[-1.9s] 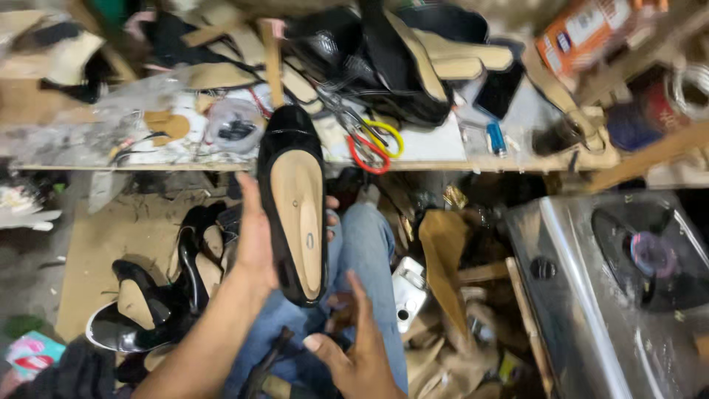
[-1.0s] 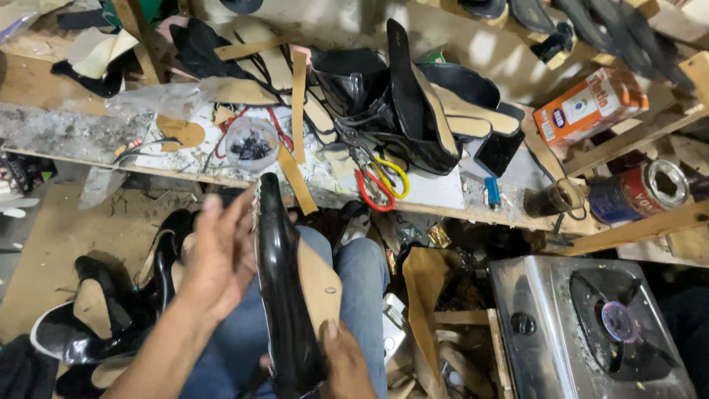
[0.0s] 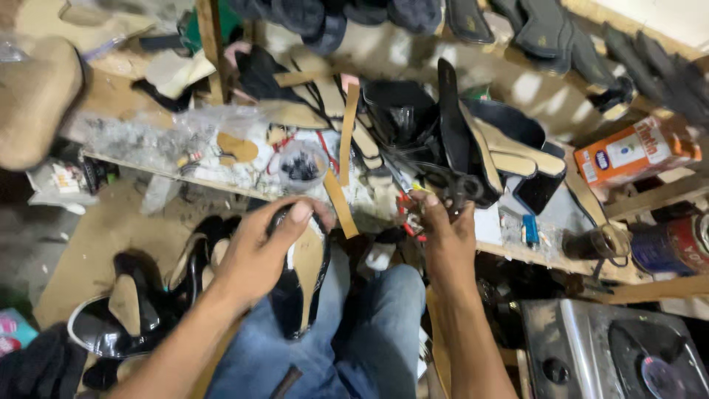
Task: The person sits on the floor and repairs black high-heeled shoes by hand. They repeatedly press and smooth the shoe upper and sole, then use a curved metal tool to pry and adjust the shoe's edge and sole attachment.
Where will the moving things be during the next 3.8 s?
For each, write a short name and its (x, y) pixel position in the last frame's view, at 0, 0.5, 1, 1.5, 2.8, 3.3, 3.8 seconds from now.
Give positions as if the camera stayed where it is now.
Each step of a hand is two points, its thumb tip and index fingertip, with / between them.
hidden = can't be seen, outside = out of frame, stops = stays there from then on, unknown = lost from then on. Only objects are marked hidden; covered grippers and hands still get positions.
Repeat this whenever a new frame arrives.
black patent shoe on a last: (299, 269) (366, 288) (318, 259) (321, 273) (326, 255) (324, 256) (302, 241)
metal lasting pincers: (445, 186) (389, 307) (371, 195) (386, 194) (388, 194) (367, 201) (374, 259)
left hand: (305, 212)/(323, 221) (386, 276)/(382, 258) (320, 208)/(331, 212) (331, 240)/(337, 229) (337, 200)/(344, 197) (332, 197)/(340, 193) (292, 197)/(302, 193)
right hand: (432, 206)/(439, 203) (379, 326)/(374, 343) (363, 206)/(355, 209) (386, 200)/(371, 204) (376, 216)/(378, 194) (360, 222)/(364, 203) (371, 285)/(368, 280)

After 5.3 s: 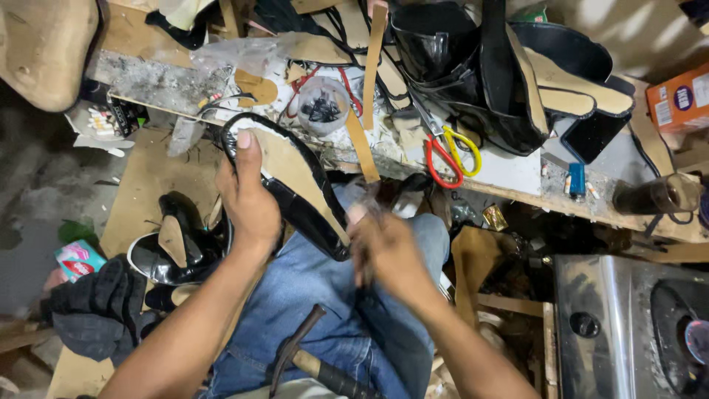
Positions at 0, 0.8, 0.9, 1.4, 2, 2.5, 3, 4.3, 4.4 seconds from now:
black patent shoe on a last: (292, 186) (348, 210) (384, 206) (410, 244) (376, 260) (388, 243) (390, 246) (407, 251) (404, 251)
metal lasting pincers: (364, 222) (425, 97) stops
tan shank strip: (361, 146) (361, 146) (361, 146) (361, 146) (362, 128) (408, 188) (394, 260) (406, 272) (411, 276)
left hand: (244, 139)/(268, 136) (347, 191)/(345, 150) (389, 249)/(371, 163) (373, 283)/(375, 229) (368, 281)/(372, 239) (356, 255)/(358, 207) (361, 240)/(360, 214) (373, 241)/(377, 222) (372, 249)/(383, 231)
right hand: (351, 206)/(348, 235) (373, 186)/(380, 134) (404, 196)/(407, 158) (546, 264)/(521, 229) (362, 179)/(366, 145) (451, 223)/(443, 215) (436, 267)/(429, 261) (414, 280)/(421, 257) (423, 277)/(437, 256)

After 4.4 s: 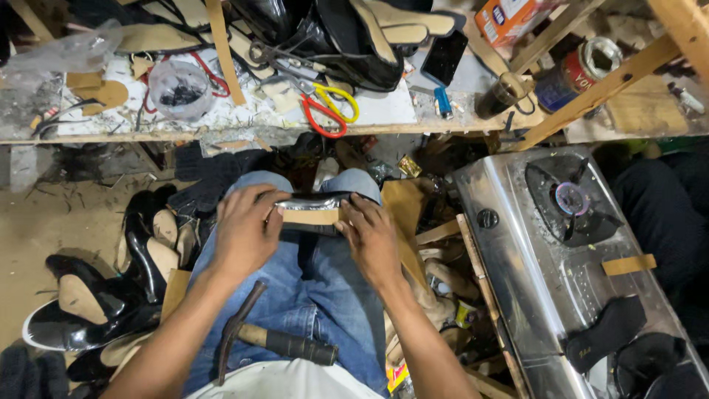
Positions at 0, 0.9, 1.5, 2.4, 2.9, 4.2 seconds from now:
black patent shoe on a last: (312, 208) (326, 208) (325, 212) (324, 211) (328, 211) outside
tan shank strip: (310, 217) (319, 253) (322, 253) (334, 218) (334, 215) hidden
left hand: (282, 217)/(286, 196) (304, 230)/(310, 222) (302, 230)/(307, 221) (320, 219)/(307, 193) (317, 212)/(309, 187) (69, 369)/(111, 353)
right hand: (339, 226)/(344, 203) (335, 227)/(338, 209) (304, 254)/(314, 216) (345, 216)/(348, 214) (344, 240)/(351, 212) (175, 288)/(162, 266)

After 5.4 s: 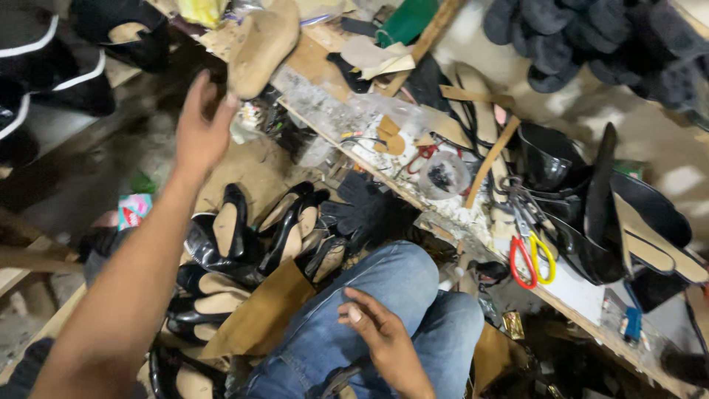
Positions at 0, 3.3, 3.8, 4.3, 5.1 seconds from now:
wooden shoe last: (264, 47) outside (442, 335) (432, 322) (405, 320)
left hand: (238, 91)/(211, 58) (535, 318)/(558, 318) (487, 320)/(472, 338) (424, 303)/(434, 295) (386, 311)/(412, 273)
right hand: (355, 314)/(348, 296) outside (569, 390)/(574, 363) (522, 364)/(511, 346) (439, 380)/(478, 347)

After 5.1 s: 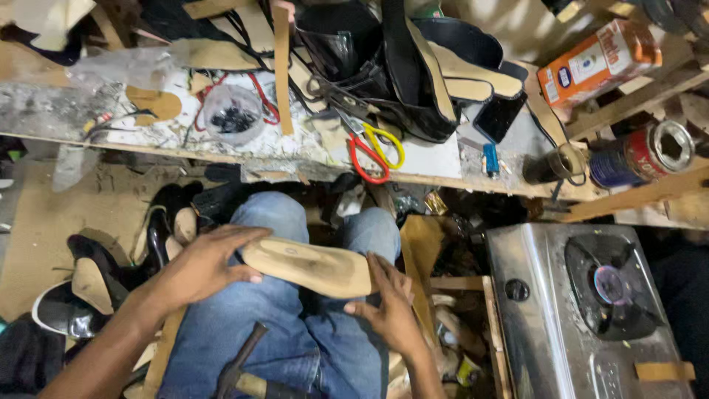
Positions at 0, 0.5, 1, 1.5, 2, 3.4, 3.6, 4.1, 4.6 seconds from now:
tan insole with black edging: (431, 69) (431, 69) (431, 69) (431, 69) (431, 69) (440, 54) (444, 46) (420, 56) (445, 68)
second tan insole with black edging: (482, 75) (482, 75) (482, 75) (482, 75) (482, 75) hidden hidden (501, 82) hidden
glossy black shoe upper: (338, 39) (338, 39) (338, 39) (346, 31) (316, 17) (376, 31) stops
black shoe upper with open lining: (460, 40) (460, 40) (460, 40) (460, 40) (460, 40) (460, 40) (460, 40) (465, 66) (470, 60)
left hand: (258, 280)/(270, 228) (252, 267)/(250, 213) (247, 264)/(249, 233) (354, 46)/outside outside (467, 123)/(485, 89) (480, 106)/(499, 86) (404, 52)/(405, 44) (435, 88)/(433, 73)
right hand: (350, 304)/(371, 255) (350, 303)/(365, 249) (367, 214)/(373, 190) (358, 88)/(379, 30) (361, 91)/(374, 45) (491, 96)/(502, 84) (503, 85)/(505, 86) (568, 85)/(556, 93) (523, 69)/(550, 69)

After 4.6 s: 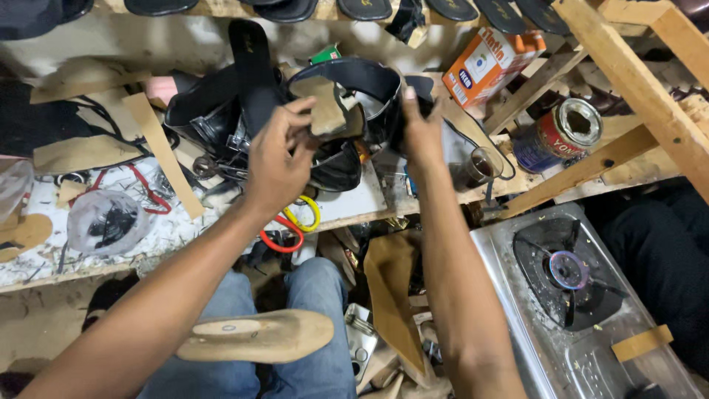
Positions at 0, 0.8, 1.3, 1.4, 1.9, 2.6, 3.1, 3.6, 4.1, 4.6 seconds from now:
tan insole with black edging: (327, 109) (313, 92) (319, 87) (291, 63) (307, 112) (269, 169) (185, 161) (224, 161) (228, 192) (150, 142)
second tan insole with black edging: hidden hidden (357, 128) (364, 135) (355, 148) stops
black shoe upper with open lining: (366, 86) (380, 91) (389, 96) (386, 99) (375, 101) stops
left hand: (315, 136)/(306, 123) (288, 105)/(280, 94) (292, 78)/(289, 73) (256, 62)/(250, 60) (285, 165)/(294, 162) (239, 205)/(248, 179) (169, 197)/(174, 187) (204, 220)/(202, 205) (199, 245)/(205, 226) (150, 190)/(116, 156)
right hand: (407, 89)/(439, 80) (409, 92)/(404, 89) (385, 121)/(393, 104) (391, 130)/(400, 112) (372, 148)/(376, 132) (268, 232)/(266, 220) (268, 255)/(264, 246) (219, 234)/(232, 240) (253, 198)/(256, 225) (259, 211)/(269, 230)

